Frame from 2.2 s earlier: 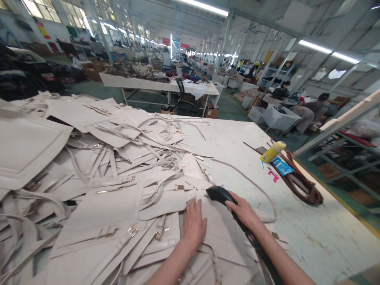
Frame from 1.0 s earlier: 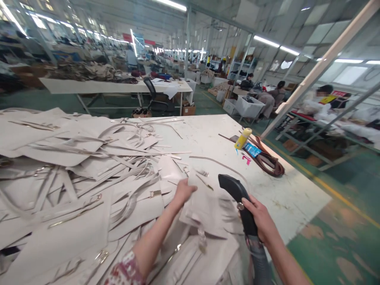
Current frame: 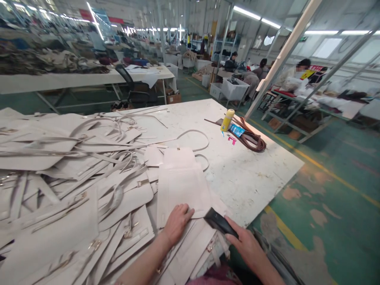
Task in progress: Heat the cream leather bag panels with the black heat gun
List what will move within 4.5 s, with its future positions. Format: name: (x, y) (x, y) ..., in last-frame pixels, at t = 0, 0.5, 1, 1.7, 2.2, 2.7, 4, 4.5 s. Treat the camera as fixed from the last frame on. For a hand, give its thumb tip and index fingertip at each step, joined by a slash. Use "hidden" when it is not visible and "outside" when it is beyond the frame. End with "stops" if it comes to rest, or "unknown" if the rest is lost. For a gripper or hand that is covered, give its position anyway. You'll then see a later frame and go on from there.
black heat gun: (222, 224) (212, 199) (205, 178) (215, 170) (221, 178) (223, 178) (221, 183) (198, 183)
cream leather bag panel: (181, 188) (178, 189) (181, 198) (186, 201) (188, 197) (190, 198) (190, 205) (188, 206)
left hand: (191, 215)/(194, 213) (191, 215)/(190, 220) (193, 233)/(190, 238) (195, 244)/(194, 244) (200, 177)/(204, 178) (200, 178)/(205, 177) (204, 177)/(205, 179) (172, 197)/(169, 183)
right hand: (229, 232)/(226, 215) (217, 205)/(215, 194) (207, 177)/(205, 174) (218, 172)/(217, 167) (226, 182)/(223, 175) (228, 182)/(226, 175) (226, 184)/(223, 180) (204, 188)/(202, 177)

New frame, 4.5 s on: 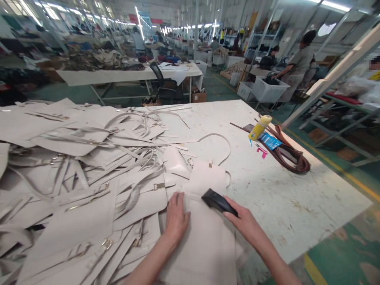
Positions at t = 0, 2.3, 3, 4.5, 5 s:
black heat gun: (220, 203) (205, 206) (203, 214) (210, 196) (205, 194)
left hand: (188, 212)/(186, 194) (186, 204)/(193, 201) (186, 202)/(190, 197) (190, 199)/(194, 195) (191, 201)/(195, 200)
right hand: (228, 214)/(225, 197) (210, 219)/(211, 202) (207, 224)/(208, 206) (216, 205)/(215, 191) (212, 203)/(211, 189)

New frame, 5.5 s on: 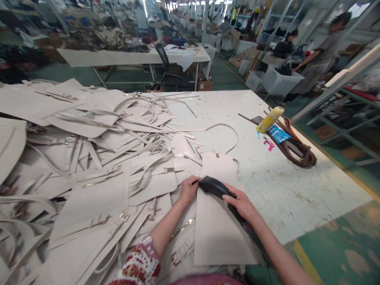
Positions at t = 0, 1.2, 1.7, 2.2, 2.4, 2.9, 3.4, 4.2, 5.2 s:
black heat gun: (216, 188) (223, 190) (258, 203) (251, 216) (240, 217) (255, 221) (251, 223) (245, 226) (199, 164)
cream leather bag panel: (221, 214) (225, 216) (209, 188) outside (20, 173) stops
cream leather bag panel: (94, 198) (94, 198) (94, 198) (94, 198) (89, 215) (133, 168) (182, 206) (182, 208) (193, 215)
left hand: (199, 183)/(202, 183) (199, 193)/(202, 188) (191, 151)/(192, 153) (58, 174)/(56, 163) (117, 212)/(115, 192) (121, 168)/(127, 167) (203, 219)/(210, 205) (186, 226)/(190, 209) (198, 246)/(207, 232)
right hand: (224, 195)/(219, 182) (226, 200)/(229, 186) (268, 221)/(266, 206) (261, 231)/(259, 219) (251, 232)/(249, 220) (268, 243)/(265, 227) unknown

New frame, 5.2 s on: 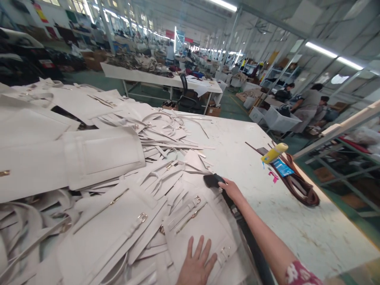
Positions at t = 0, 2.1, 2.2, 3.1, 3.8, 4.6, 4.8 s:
black heat gun: (216, 182) (226, 189) (228, 187) (223, 210) (224, 196) outside outside
cream leather bag panel: (199, 237) (206, 243) (206, 245) (214, 252) (216, 255) outside outside
left hand: (208, 272)/(218, 257) (210, 193)/(213, 190) (209, 194)/(213, 190) (211, 231)/(212, 217) (212, 229)/(213, 216) (193, 275)/(192, 281) (195, 270)/(194, 280)
right hand: (221, 184)/(218, 180) (231, 198)/(230, 188) (235, 195)/(235, 186) (229, 218)/(227, 202) (228, 203)/(229, 190) outside/(239, 283) outside

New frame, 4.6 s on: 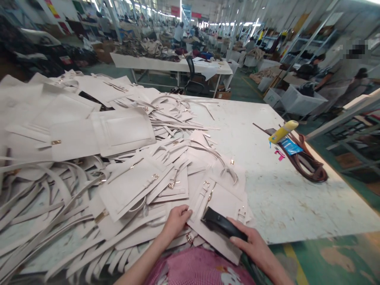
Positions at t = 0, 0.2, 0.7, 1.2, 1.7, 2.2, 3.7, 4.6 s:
black heat gun: (222, 225) (211, 226) (226, 208) (215, 203) (235, 205) (216, 211) (301, 221) (250, 217)
cream leather bag panel: (218, 220) (218, 220) (221, 217) (221, 205) (212, 183) (209, 182) (241, 124) (214, 177)
left hand: (192, 212)/(191, 216) (193, 209)/(192, 215) (198, 211)/(196, 209) (200, 200)/(198, 199) (193, 180)/(188, 173) (199, 204)/(199, 203) (250, 122)/(248, 122) (208, 212)/(216, 205)
right hand: (233, 237)/(227, 218) (221, 241)/(216, 220) (235, 222)/(231, 204) (223, 217)/(220, 199) (243, 217)/(239, 200) (225, 222)/(220, 205) (314, 242)/(310, 230) (258, 229)/(254, 217)

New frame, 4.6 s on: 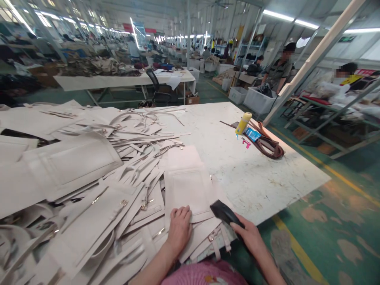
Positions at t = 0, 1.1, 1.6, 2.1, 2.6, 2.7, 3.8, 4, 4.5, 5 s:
black heat gun: (226, 214) (191, 220) (188, 223) (200, 199) (181, 186) (176, 180) (196, 182) (190, 191) (211, 177) (215, 173)
cream leather bag panel: (187, 186) (188, 190) (187, 190) (194, 203) (197, 199) (194, 200) (196, 200) (198, 200) (199, 196) (201, 192)
left hand: (187, 225)/(193, 214) (167, 219)/(166, 218) (169, 218)/(167, 217) (179, 220)/(178, 216) (182, 202)/(182, 193) (182, 203)/(181, 191) (182, 195)/(180, 187) (181, 193)/(182, 189) (187, 193)/(186, 193) (187, 191)/(185, 190)
right hand: (233, 223)/(230, 212) (199, 232)/(193, 216) (196, 233)/(188, 224) (207, 207)/(204, 197) (186, 192)/(183, 185) (183, 184)/(181, 177) (200, 188)/(200, 179) (195, 197)/(194, 186) (215, 179)/(214, 175) (219, 173)/(217, 169)

